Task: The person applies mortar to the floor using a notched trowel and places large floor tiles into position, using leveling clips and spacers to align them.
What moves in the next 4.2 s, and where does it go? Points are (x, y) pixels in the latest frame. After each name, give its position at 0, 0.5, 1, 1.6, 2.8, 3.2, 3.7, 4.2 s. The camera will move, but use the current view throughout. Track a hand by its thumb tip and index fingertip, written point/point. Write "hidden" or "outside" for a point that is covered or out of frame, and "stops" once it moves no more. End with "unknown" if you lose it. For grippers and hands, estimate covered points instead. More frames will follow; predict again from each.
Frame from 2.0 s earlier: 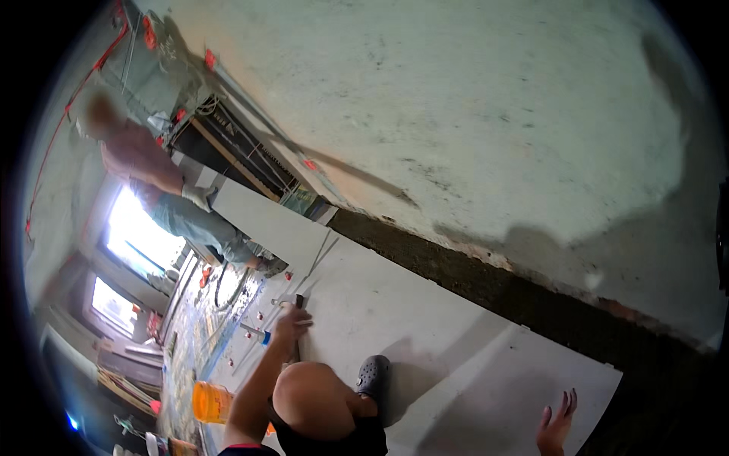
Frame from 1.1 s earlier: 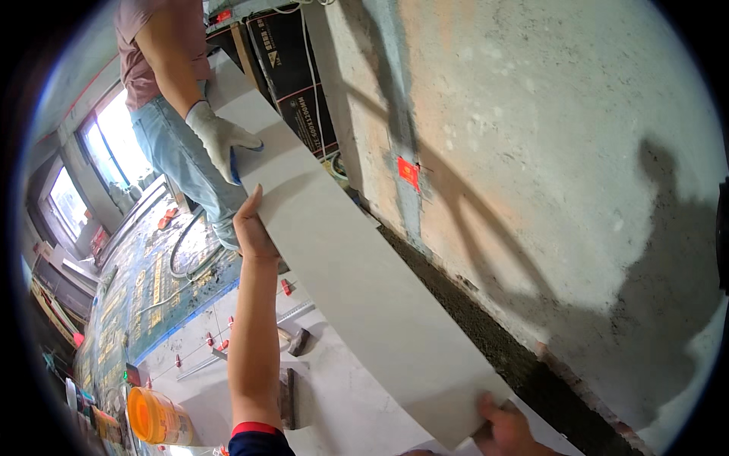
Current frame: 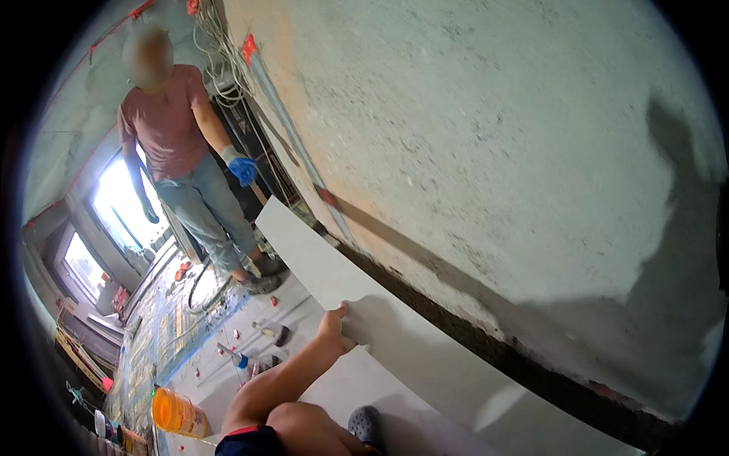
long narrow grey tile strip: (393, 333) (450, 377) (430, 332) (422, 311) (422, 309) (426, 314) (465, 351) (489, 367)
left hand: (346, 303)/(360, 308) (387, 350)/(393, 352) (399, 322)/(400, 324) (399, 307)/(400, 307) (398, 306)/(399, 307) (399, 310)/(400, 313) (398, 338)/(394, 345) (394, 358)/(388, 361)

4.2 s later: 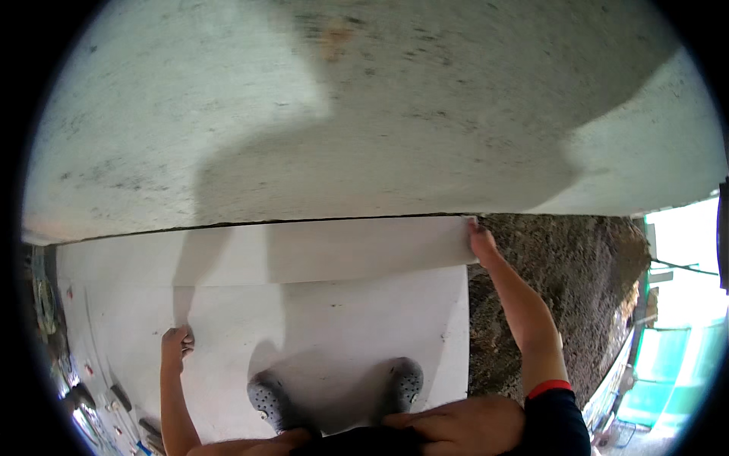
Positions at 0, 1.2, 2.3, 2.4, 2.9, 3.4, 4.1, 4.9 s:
long narrow grey tile strip: (279, 252) (257, 255) (265, 252) (265, 253) (248, 252) (236, 254) (227, 254) (205, 254)
left hand: (185, 329)/(184, 338) (191, 327)/(188, 334) (192, 326)/(189, 334) (192, 326)/(189, 333) (185, 313)/(188, 323) (170, 273)/(176, 279) (175, 274)/(180, 279) (180, 271)/(185, 277)

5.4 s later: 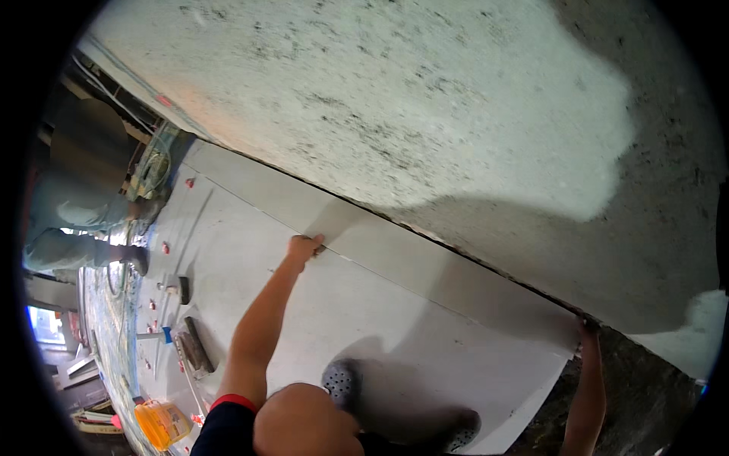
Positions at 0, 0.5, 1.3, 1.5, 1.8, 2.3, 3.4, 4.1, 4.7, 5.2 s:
long narrow grey tile strip: (382, 249) (412, 266) (406, 262) (409, 263) (411, 262) (385, 339) (367, 355) (363, 371) stops
notched trowel: outside outside outside outside outside outside outside outside (651, 439) (534, 360)
left hand: (324, 238)/(319, 248) (314, 234)/(308, 247) (308, 229)/(311, 236) (308, 223)/(312, 226) (304, 218)/(306, 220) (283, 297)/(293, 296) (291, 319)/(301, 324) (258, 322)/(253, 329) (273, 257)/(263, 251) (326, 301)/(292, 267)
right hand: (583, 316)/(585, 317) (571, 326)/(574, 328) (573, 321)/(572, 329) (575, 320)/(573, 327) (581, 319)/(577, 328) (590, 393)/(576, 401) (572, 419)/(569, 419) outside unknown

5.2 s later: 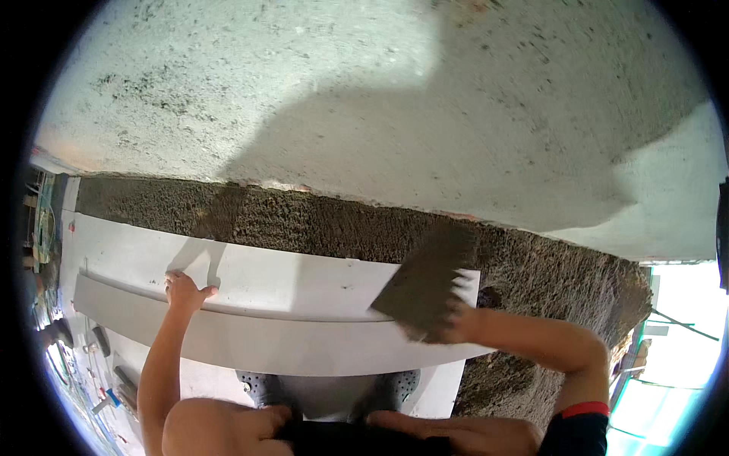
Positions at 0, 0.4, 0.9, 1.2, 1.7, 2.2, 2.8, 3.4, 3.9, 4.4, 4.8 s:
notched trowel: (425, 282) (349, 264) (358, 258) (346, 268) (343, 259) (315, 308) (307, 247) (298, 259) (274, 242) (219, 259) (205, 233)
right hand: (415, 329)/(413, 320) (361, 320)/(352, 309) (368, 326)/(356, 316) (362, 325)/(350, 316) (352, 329)/(338, 321) (355, 282)/(342, 278) (324, 312)/(313, 298) (316, 308)/(305, 301) (283, 303)/(274, 297) (245, 298)/(239, 290) (221, 297)/(207, 280)

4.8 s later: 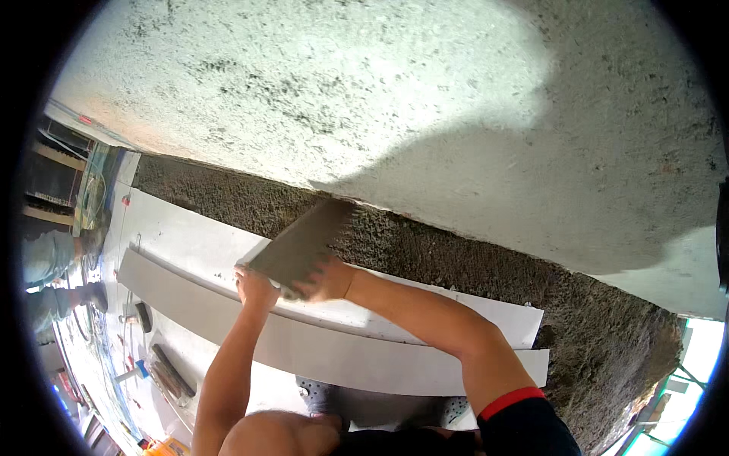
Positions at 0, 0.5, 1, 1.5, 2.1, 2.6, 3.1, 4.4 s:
notched trowel: (298, 245) (284, 234) (264, 247) (340, 252) (417, 272) (400, 300) (404, 342) (422, 294)
left hand: (276, 283)/(243, 260) (273, 279)/(264, 265) (289, 299)/(248, 263) (288, 297)/(242, 262) (285, 297)/(241, 263) (283, 295)/(241, 261) (283, 293)/(242, 259) (280, 288)/(239, 256)
right hand: (302, 308)/(290, 289) (269, 296)/(255, 282) (264, 277)/(257, 266) (333, 303)/(331, 290) (402, 341)/(398, 329) (404, 354)/(393, 336) (425, 359)/(412, 348) (420, 332)/(416, 323)

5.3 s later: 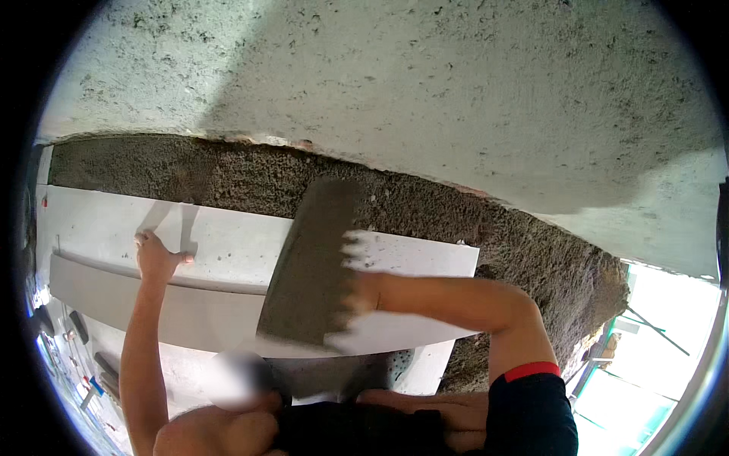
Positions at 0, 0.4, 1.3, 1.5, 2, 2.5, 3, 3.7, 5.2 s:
long narrow grey tile strip: (248, 323) (248, 323) (248, 323) (248, 323) (248, 323) (248, 323) (248, 323) (248, 323) (283, 326)
notched trowel: (310, 263) (330, 236) (327, 267) (339, 240) (347, 227) (332, 258) (339, 290) (387, 217) (515, 324)
left hand: (188, 261)/(146, 233) (186, 262)/(144, 233) (187, 261)/(145, 231) (184, 261)/(145, 232) (184, 262)/(146, 232) (185, 260)/(147, 235) (185, 261)/(149, 235) (181, 261)/(148, 234) (141, 305)/(119, 309)
right hand: (329, 297)/(316, 284) (337, 297)/(326, 291) (353, 314)/(339, 303) (351, 309)/(339, 298) (351, 306)/(337, 294) (350, 300)/(338, 290) (358, 298)/(346, 292) (379, 270)/(373, 263) (491, 297)/(497, 297)

